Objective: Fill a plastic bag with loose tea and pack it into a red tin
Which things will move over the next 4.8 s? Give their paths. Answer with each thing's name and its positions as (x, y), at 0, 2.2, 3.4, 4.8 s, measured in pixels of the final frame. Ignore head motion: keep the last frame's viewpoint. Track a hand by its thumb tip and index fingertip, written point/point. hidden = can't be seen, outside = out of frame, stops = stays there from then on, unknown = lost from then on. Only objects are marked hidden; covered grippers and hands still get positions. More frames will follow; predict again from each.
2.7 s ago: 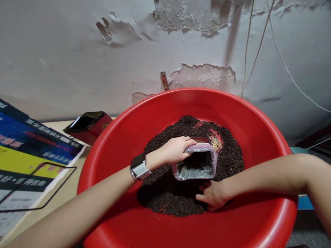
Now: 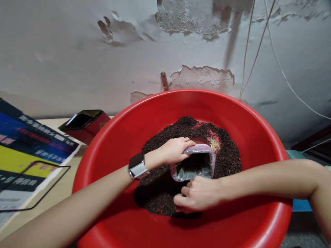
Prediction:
loose dark tea leaves: (165, 193) hidden (173, 195) (173, 195)

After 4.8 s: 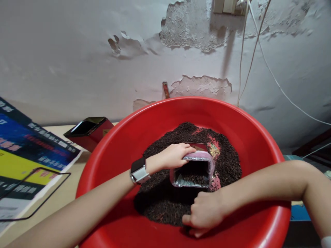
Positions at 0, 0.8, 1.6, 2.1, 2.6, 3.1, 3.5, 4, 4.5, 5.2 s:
red tin lined with a plastic bag: (192, 169) (192, 169) (192, 169) (192, 169) (192, 169) (192, 169) (192, 163) (193, 161) (200, 156) (197, 141)
loose dark tea leaves: (173, 201) (174, 202) (173, 203) (173, 202) (169, 201) (173, 203) (174, 200) (166, 191) stops
right hand: (194, 236)/(189, 220) (203, 224)/(196, 205) (198, 224)/(194, 218) (193, 233)/(197, 220) (189, 229)/(187, 216) (195, 233)/(196, 218) (188, 182)/(184, 178) (184, 171)/(179, 166) (186, 170)/(181, 166) (182, 214)/(184, 206)

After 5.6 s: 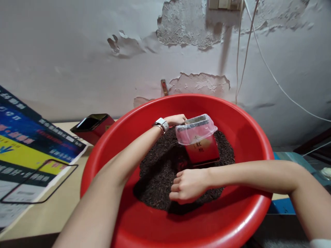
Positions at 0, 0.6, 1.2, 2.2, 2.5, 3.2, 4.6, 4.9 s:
red tin lined with a plastic bag: (199, 141) (189, 152) (190, 149) (186, 155) (185, 154) (185, 154) (189, 153) (189, 156)
loose dark tea leaves: (161, 182) (161, 182) (170, 187) (166, 191) (169, 190) (169, 189) (163, 187) (164, 190)
left hand: (187, 125)/(185, 128) (173, 140)/(176, 140) (177, 141)/(177, 142) (173, 144)/(177, 142) (173, 144)/(176, 142) (173, 144)/(176, 142) (182, 144)/(181, 142) (182, 144)/(181, 142)
right hand: (176, 202)/(177, 197) (185, 203)/(184, 185) (187, 213)/(188, 203) (171, 175)/(178, 172) (179, 163)/(181, 162) (176, 167)/(182, 163) (175, 175)/(173, 173) (182, 216)/(173, 196)

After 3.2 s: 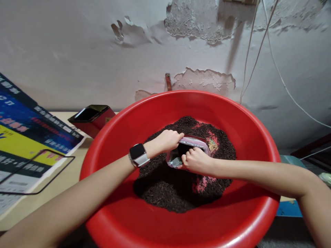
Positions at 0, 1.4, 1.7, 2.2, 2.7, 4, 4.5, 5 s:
loose dark tea leaves: (173, 187) (168, 185) (166, 187) (160, 181) (164, 187) (157, 185) (168, 187) (168, 187)
left hand: (177, 141)/(180, 139) (186, 141)/(184, 139) stops
right hand: (180, 165)/(185, 161) (179, 173)/(176, 170) (183, 214)/(175, 194) (161, 204)/(167, 182) (179, 174)/(177, 168) (172, 188)/(170, 182) (176, 211)/(180, 198) (174, 171)/(173, 166)

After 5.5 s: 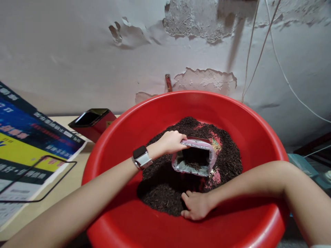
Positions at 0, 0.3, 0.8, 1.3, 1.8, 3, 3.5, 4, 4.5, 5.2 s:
red tin lined with a plastic bag: (194, 159) (194, 159) (194, 159) (194, 159) (195, 158) (198, 166) (198, 160) (198, 154) (195, 151) (193, 157)
loose dark tea leaves: (171, 192) (171, 190) (163, 187) (167, 190) (166, 190) (167, 155) (190, 194) (185, 195) (171, 193) (175, 193)
left hand: (188, 146)/(186, 142) (188, 145)/(186, 142) (188, 145)/(186, 142) (188, 145)/(186, 142) (187, 143)/(186, 141) (186, 164)/(188, 158) unknown
right hand: (182, 217)/(183, 199) (175, 224)/(179, 210) (173, 220)/(172, 207) (176, 217)/(173, 196) (184, 189)/(182, 190) (188, 126)/(187, 121) (222, 147)/(223, 142) (193, 191)/(194, 188) (183, 192)/(180, 184) (193, 212)/(187, 196)

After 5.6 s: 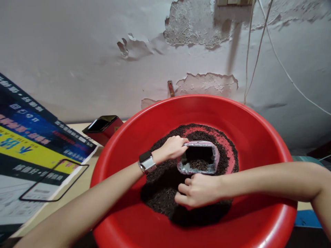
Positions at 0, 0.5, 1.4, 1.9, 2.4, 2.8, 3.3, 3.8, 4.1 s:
loose dark tea leaves: (170, 193) (176, 196) (167, 193) (179, 197) (181, 197) (178, 196) (178, 197) (169, 193) (181, 198)
right hand: (183, 199)/(181, 194) (199, 227)/(184, 211) (185, 212)/(181, 202) (199, 227)/(191, 205) (179, 186)/(178, 173) (199, 228)/(187, 219) (196, 228)/(196, 211) (181, 208)/(181, 198) (205, 215)/(204, 195)

